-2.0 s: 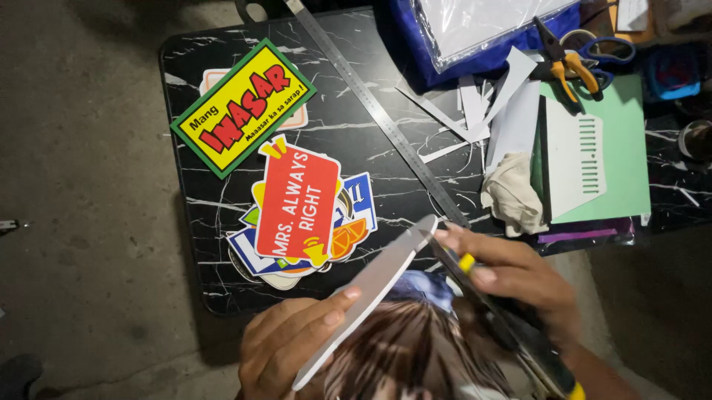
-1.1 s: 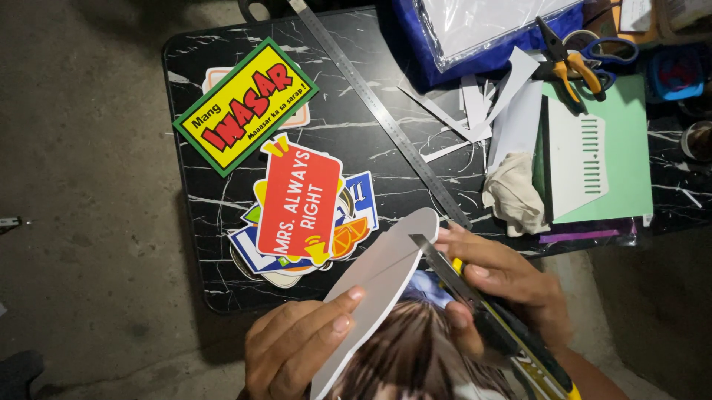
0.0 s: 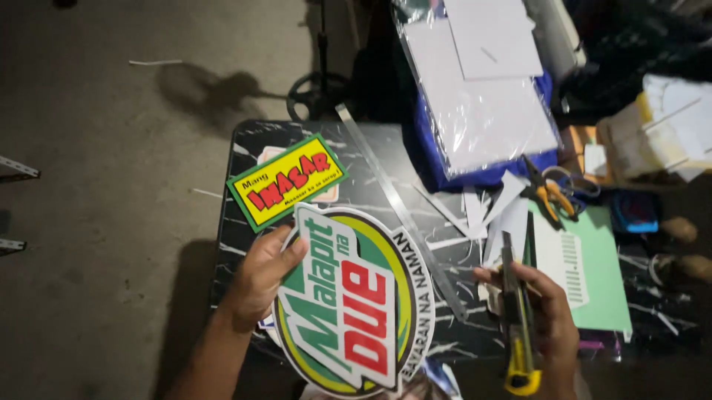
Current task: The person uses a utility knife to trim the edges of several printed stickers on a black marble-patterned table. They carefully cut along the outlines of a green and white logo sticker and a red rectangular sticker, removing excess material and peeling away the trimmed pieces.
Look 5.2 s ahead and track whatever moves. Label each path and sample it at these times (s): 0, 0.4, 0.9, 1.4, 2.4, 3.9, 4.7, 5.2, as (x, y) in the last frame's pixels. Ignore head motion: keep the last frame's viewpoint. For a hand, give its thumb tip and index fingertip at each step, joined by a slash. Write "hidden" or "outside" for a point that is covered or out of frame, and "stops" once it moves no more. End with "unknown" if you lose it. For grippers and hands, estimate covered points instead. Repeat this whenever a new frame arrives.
oval green and white Malapit na Due sticker sign: (352, 302) (358, 314) (362, 322) (368, 329) (371, 335) stops
yellow and black utility knife: (516, 322) (502, 303) (472, 286) (473, 293) (483, 295) (487, 298) (484, 278) (469, 309)
left hand: (303, 243)/(324, 233) (310, 257)/(333, 251) (306, 268)/(332, 252) (308, 280)/(333, 275) (308, 290)/(332, 279) (308, 294)/(332, 280) (306, 295)/(332, 279) (309, 289)/(334, 274)
right hand: (523, 300)/(518, 268) (523, 317)/(516, 282) (476, 297)/(458, 273) (479, 300)/(458, 280) (451, 321)/(450, 290) (447, 323)/(445, 296) (447, 291)/(442, 271) (460, 314)/(466, 295)

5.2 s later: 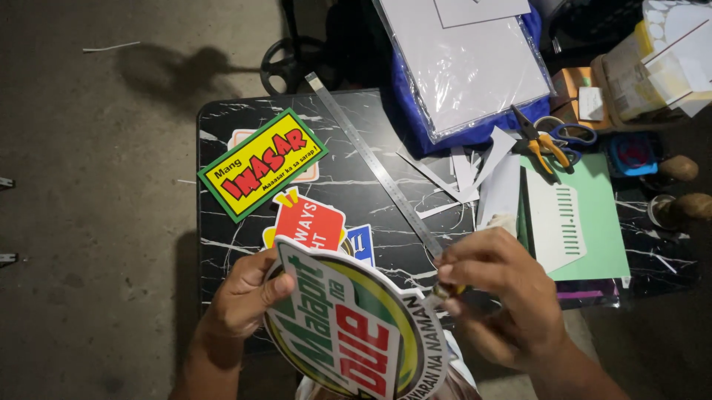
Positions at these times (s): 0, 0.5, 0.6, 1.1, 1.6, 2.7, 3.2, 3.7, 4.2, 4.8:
yellow and black utility knife: (452, 289) (469, 274) (469, 275) (469, 268) (454, 270) (443, 255) (426, 260) (417, 254) (408, 256) (404, 257)
left hand: (286, 279)/(313, 260) (286, 283)/(311, 265) (286, 284)/(313, 266) (284, 284)/(309, 266) (286, 285)/(308, 272) (284, 282)/(311, 266) (285, 263)/(312, 250) (283, 260)/(308, 247) (284, 264)/(308, 256) (284, 262)/(306, 246)
right hand: (443, 294)/(448, 274) (432, 301)/(443, 275) (429, 302)/(441, 276) (430, 296)/(437, 270) (450, 276)/(453, 254) (421, 256)/(425, 263) (433, 251)/(413, 254) (409, 251)/(401, 257) (402, 257)/(393, 258) (402, 253)/(393, 256)

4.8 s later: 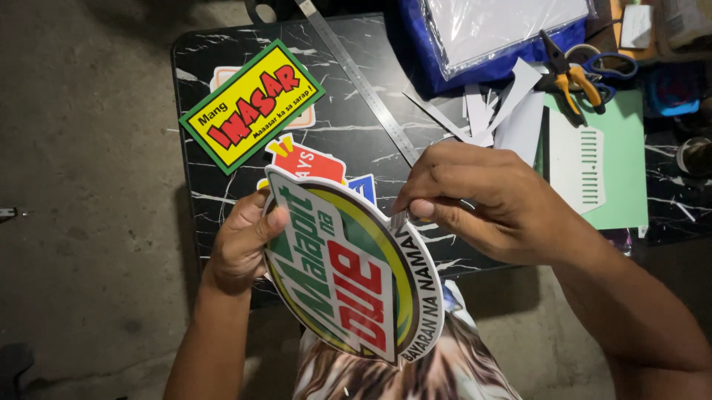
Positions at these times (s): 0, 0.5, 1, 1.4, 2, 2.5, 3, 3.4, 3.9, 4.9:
oval green and white Malapit na Due sticker sign: (352, 269) (350, 265) (347, 267) (343, 266) (336, 264) (332, 265) (327, 267) (324, 266) (320, 266) (310, 265)
yellow and black utility knife: (417, 216) (418, 217) (413, 216) (405, 218) (398, 219) (393, 223) (393, 228) (392, 233) (391, 242) (387, 256)
left hand: (278, 212)/(303, 192) (275, 210)/(300, 192) (269, 213)/(295, 193) (266, 215)/(291, 198) (258, 213)/(281, 193) (257, 214)/(278, 193) (253, 218)/(274, 198) (252, 218)/(273, 198) (248, 219)/(267, 200) (239, 226)/(256, 204)
right hand: (416, 211)/(404, 213) (420, 213)/(416, 218) (411, 210)/(410, 215) (405, 217)/(400, 216) (399, 220)/(392, 217) (400, 222)/(394, 219) (398, 225)/(390, 223) (400, 226)/(393, 226) (396, 238)/(389, 233) (394, 253)/(388, 250)

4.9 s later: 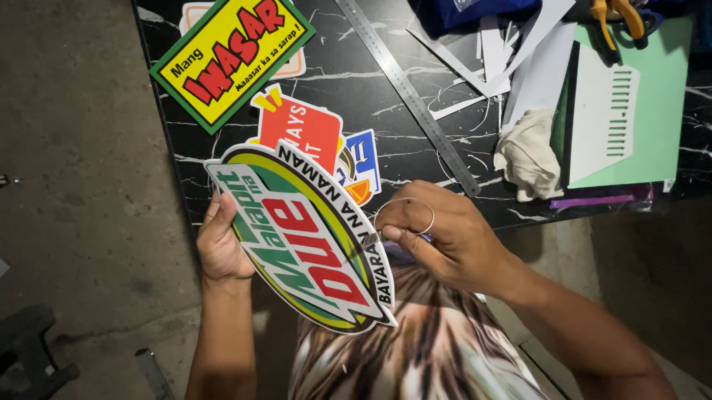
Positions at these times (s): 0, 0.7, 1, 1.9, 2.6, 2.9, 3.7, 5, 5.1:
oval green and white Malapit na Due sticker sign: (305, 237) (299, 239) (299, 242) (294, 242) (296, 199) (342, 207) (379, 221) (387, 258) (386, 259)
yellow and black utility knife: (384, 236) (379, 251) (377, 255) (372, 274) (442, 182) (480, 195) (532, 223) (428, 170) (418, 169)
left hand: (225, 197)/(242, 172) (223, 204)/(243, 179) (224, 210)/(244, 184) (227, 220)/(251, 195) (225, 219)/(225, 188) (260, 243)/(258, 202) (219, 231)/(232, 202) (345, 181)/(349, 187) (343, 184)/(349, 187)
right hand: (392, 232)/(384, 229) (389, 248)/(380, 243) (387, 253)/(375, 242) (383, 269)/(375, 262) (427, 191)/(429, 166) (447, 203)/(448, 190) (483, 229)/(486, 211) (411, 166)/(397, 171) (399, 172)/(390, 173)

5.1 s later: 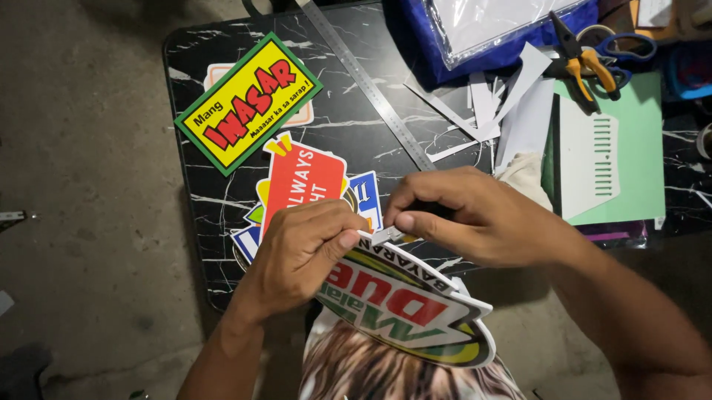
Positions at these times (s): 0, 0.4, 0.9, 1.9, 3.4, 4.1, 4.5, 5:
oval green and white Malapit na Due sticker sign: (396, 300) (398, 301) (396, 298) (394, 291) (387, 287) (377, 273) (376, 208) (418, 250)
yellow and black utility knife: (423, 220) (419, 225) (425, 231) (444, 239) (471, 253) (471, 199) (535, 221) (415, 296)
left hand: (357, 233)/(362, 235) (361, 234)/(364, 237) (359, 232)/(362, 236) (350, 226)/(353, 233) (338, 223)/(343, 232) (343, 223)/(338, 209) (348, 242)/(344, 226) (369, 304)/(363, 268)
right hand: (406, 223)/(398, 223) (398, 230)/(394, 227) (412, 232)/(396, 228) (436, 238)/(419, 237) (454, 253)/(442, 261) (467, 206)/(452, 176) (522, 228)/(540, 168) (422, 305)/(412, 257)

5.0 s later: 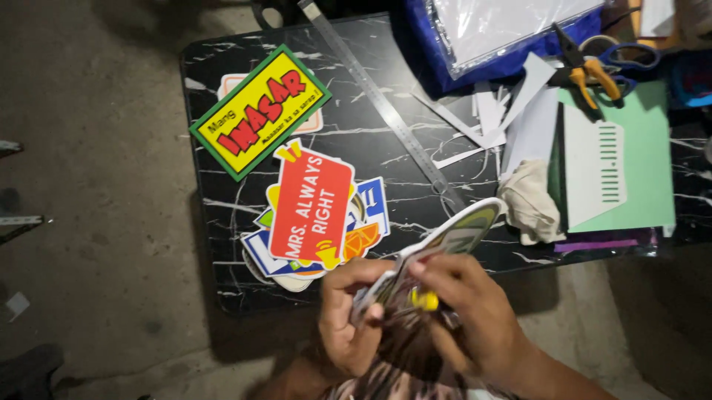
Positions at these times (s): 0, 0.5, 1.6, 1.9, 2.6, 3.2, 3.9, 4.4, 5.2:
yellow and black utility knife: (425, 301) (465, 313) (402, 319) (407, 316) (407, 317) (409, 317) stops
left hand: (379, 308)/(373, 273) (385, 301)/(390, 266) (390, 316)/(375, 264) (388, 318)/(377, 264) (395, 315)/(380, 267) (397, 318)/(380, 269) (391, 310)/(386, 274) (396, 320)/(386, 275) (386, 302)/(389, 275)
right hand: (431, 311)/(422, 262) (475, 336)/(435, 303) (401, 339)/(398, 332) (405, 333)/(389, 317) (412, 332)/(396, 322) (416, 337)/(397, 323) (418, 329)/(406, 327) (416, 333)/(404, 325) (419, 342)/(406, 324)

